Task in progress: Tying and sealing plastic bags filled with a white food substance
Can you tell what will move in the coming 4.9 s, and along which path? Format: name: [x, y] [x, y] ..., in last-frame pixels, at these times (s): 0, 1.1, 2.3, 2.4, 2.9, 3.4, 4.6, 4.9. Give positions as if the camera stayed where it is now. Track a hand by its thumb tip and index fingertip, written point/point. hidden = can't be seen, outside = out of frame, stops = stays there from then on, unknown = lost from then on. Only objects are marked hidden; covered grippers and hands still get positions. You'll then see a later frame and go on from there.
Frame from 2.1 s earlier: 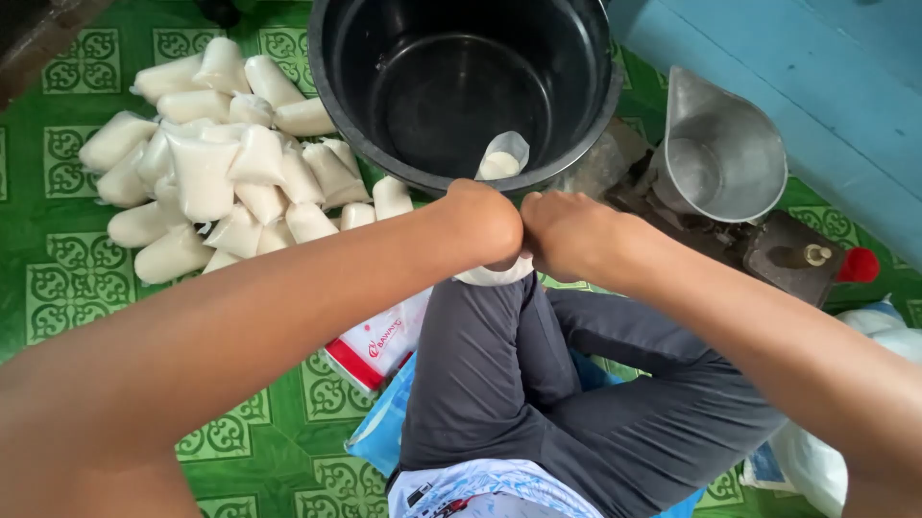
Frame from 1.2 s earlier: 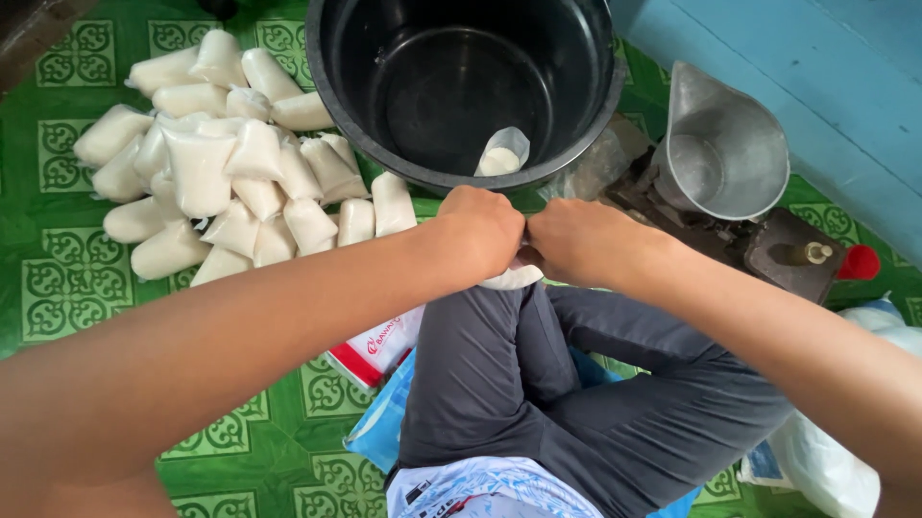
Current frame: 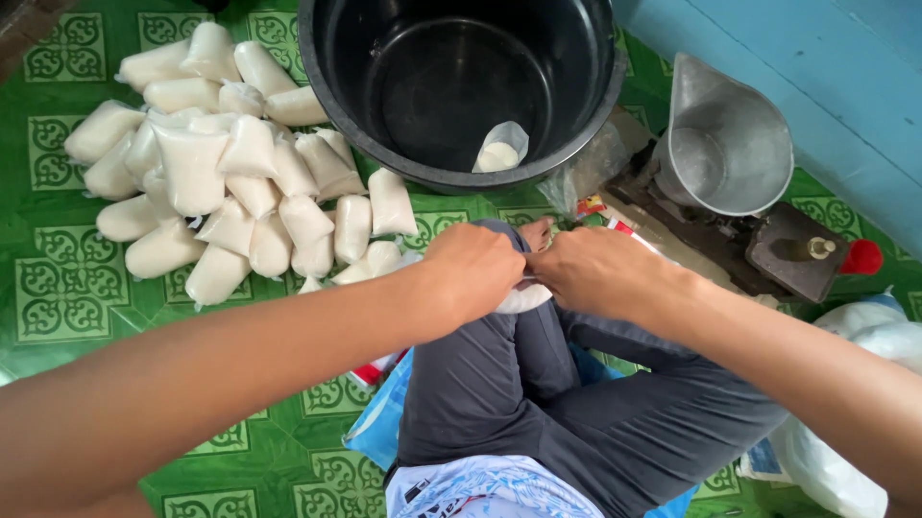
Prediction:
plastic bag of white granules: [523, 296] [516, 314] [515, 266] [515, 266] [563, 242] [690, 258] [572, 320] [537, 322]
left hand: [500, 268]/[495, 289] [534, 302]/[494, 325] [510, 263]/[507, 294] [512, 266]/[508, 297] [551, 226]/[536, 255] [699, 218]/[676, 220] [536, 307]/[506, 307] [556, 291]/[518, 291]
right hand: [551, 275]/[553, 270] [545, 300]/[584, 317] [530, 263]/[547, 284] [532, 263]/[546, 288] [574, 247]/[565, 272] [664, 256]/[662, 287] [599, 276]/[613, 276] [601, 265]/[608, 280]

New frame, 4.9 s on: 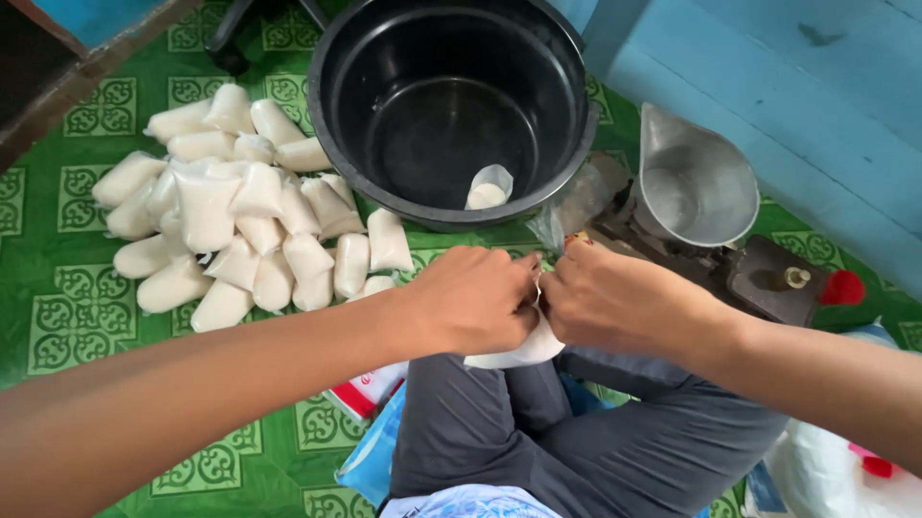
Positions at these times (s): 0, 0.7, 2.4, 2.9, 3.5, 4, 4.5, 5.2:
plastic bag of white granules: [521, 342] [499, 308] [674, 386] [498, 251] [489, 293] [495, 278] stops
left hand: [536, 311]/[503, 314] [484, 297]/[488, 309] [621, 344]/[577, 341] [514, 280]/[488, 299] [482, 273]/[478, 297] [492, 263]/[487, 288] [483, 284]/[488, 281] [493, 271]/[484, 263]
right hand: [579, 290]/[586, 304] [526, 302]/[544, 318] [618, 328]/[600, 312] [548, 270]/[570, 283] [510, 271]/[519, 301] [514, 255]/[516, 285] [535, 269]/[502, 270] [506, 263]/[513, 257]

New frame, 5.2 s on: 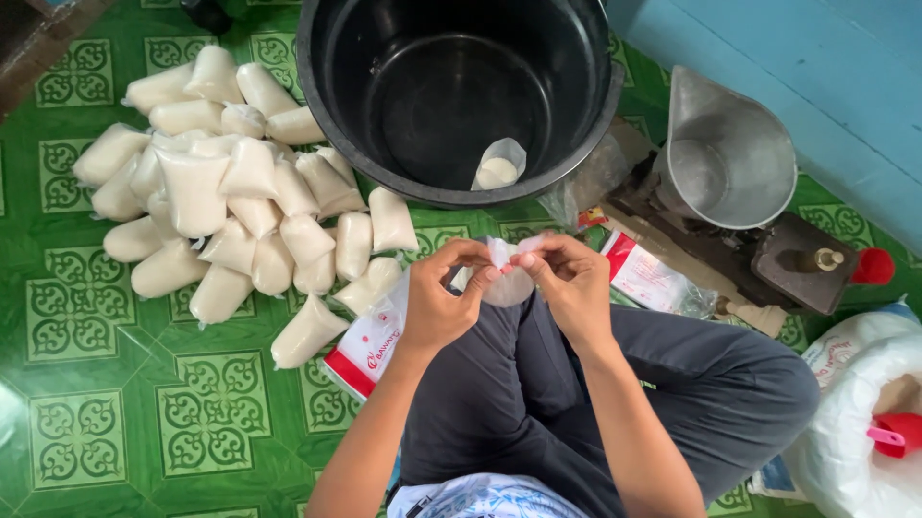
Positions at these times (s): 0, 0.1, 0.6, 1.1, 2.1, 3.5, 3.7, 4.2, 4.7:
left hand: [504, 266]/[494, 256] [508, 266]/[502, 264] [513, 264]/[505, 257] [519, 272]/[486, 251] [517, 268]/[508, 271] [504, 271]/[513, 277] [490, 264]/[501, 281] [507, 270]/[516, 273] [515, 267]/[498, 261]
right hand: [518, 254]/[525, 247] [514, 255]/[519, 248] [512, 256]/[510, 251] [523, 262]/[522, 272] [523, 272]/[525, 279] [518, 271]/[532, 274] [515, 270]/[533, 274] [520, 252]/[537, 284] [508, 282]/[516, 271]

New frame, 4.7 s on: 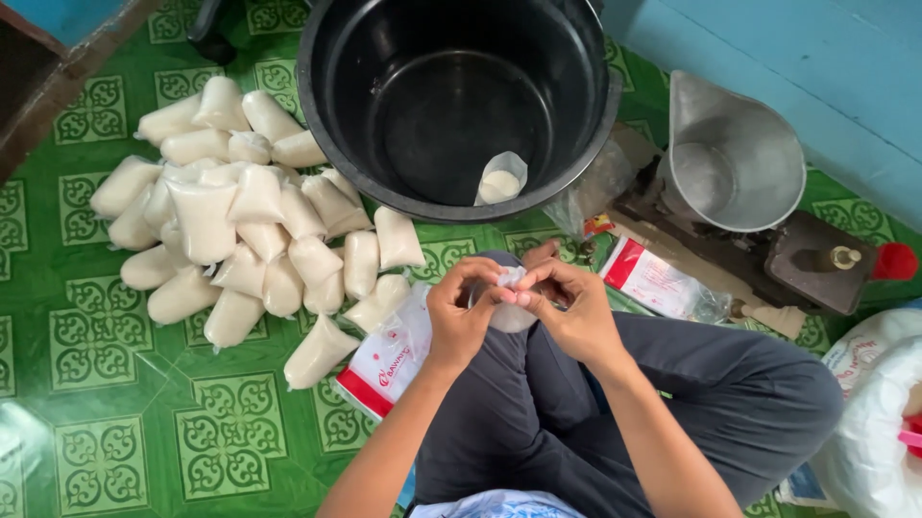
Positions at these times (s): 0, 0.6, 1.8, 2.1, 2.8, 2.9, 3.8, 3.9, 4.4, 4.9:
plastic bag of white granules: [509, 304] [505, 305] [503, 300] [501, 302] [505, 294] [507, 299] [509, 300] [511, 303] [511, 304] [527, 301]
left hand: [516, 285]/[498, 280] [515, 288]/[499, 280] [513, 297]/[506, 279] [505, 295]/[512, 276] [499, 276]/[487, 280] [493, 275]/[480, 281] [514, 275]/[491, 290] [518, 281]/[494, 290] [470, 279]/[466, 255] [293, 363]/[293, 355]
right hand: [510, 300]/[518, 288] [509, 296]/[506, 273] [524, 297]/[529, 308] [518, 301]/[525, 313] [520, 292]/[531, 297] [527, 295]/[538, 299] [515, 300]/[522, 311] [518, 303]/[526, 314] [473, 328]/[522, 263] [542, 274]/[474, 282]

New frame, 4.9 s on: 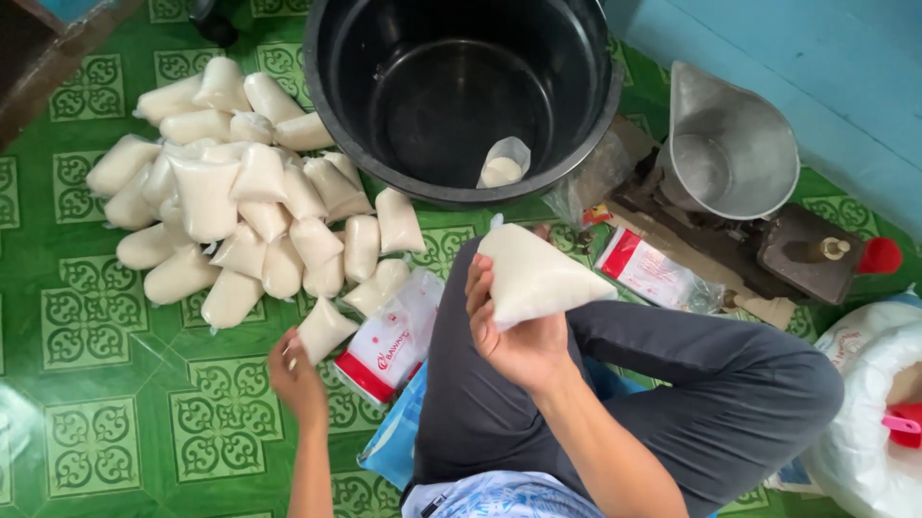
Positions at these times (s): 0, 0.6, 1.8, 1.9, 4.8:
plastic bag of white granules: [536, 276] [486, 324] [195, 122] [193, 124] [198, 114]
left hand: [294, 344]/[294, 335] [260, 386]/[242, 405] [264, 393]/[249, 413] [259, 393]/[246, 413] unknown
right hand: [550, 251]/[484, 257] [528, 289]/[417, 296] [186, 146]/[147, 95] [191, 149]/[147, 101] [521, 160]/[535, 182]

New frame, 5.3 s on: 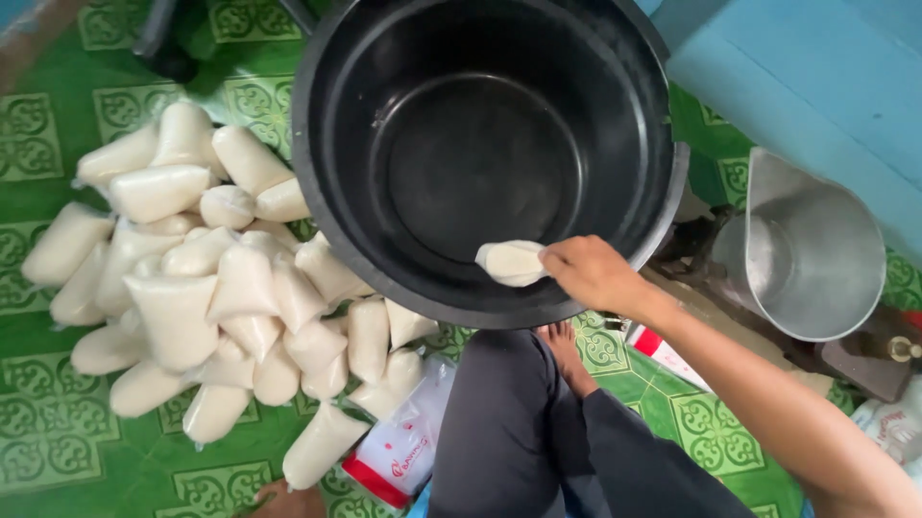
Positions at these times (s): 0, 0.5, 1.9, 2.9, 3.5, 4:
open plastic bag of white granules: [513, 262] [681, 379] outside outside outside outside
right hand: [544, 260]/[550, 278] [761, 342]/[758, 403] outside outside outside outside

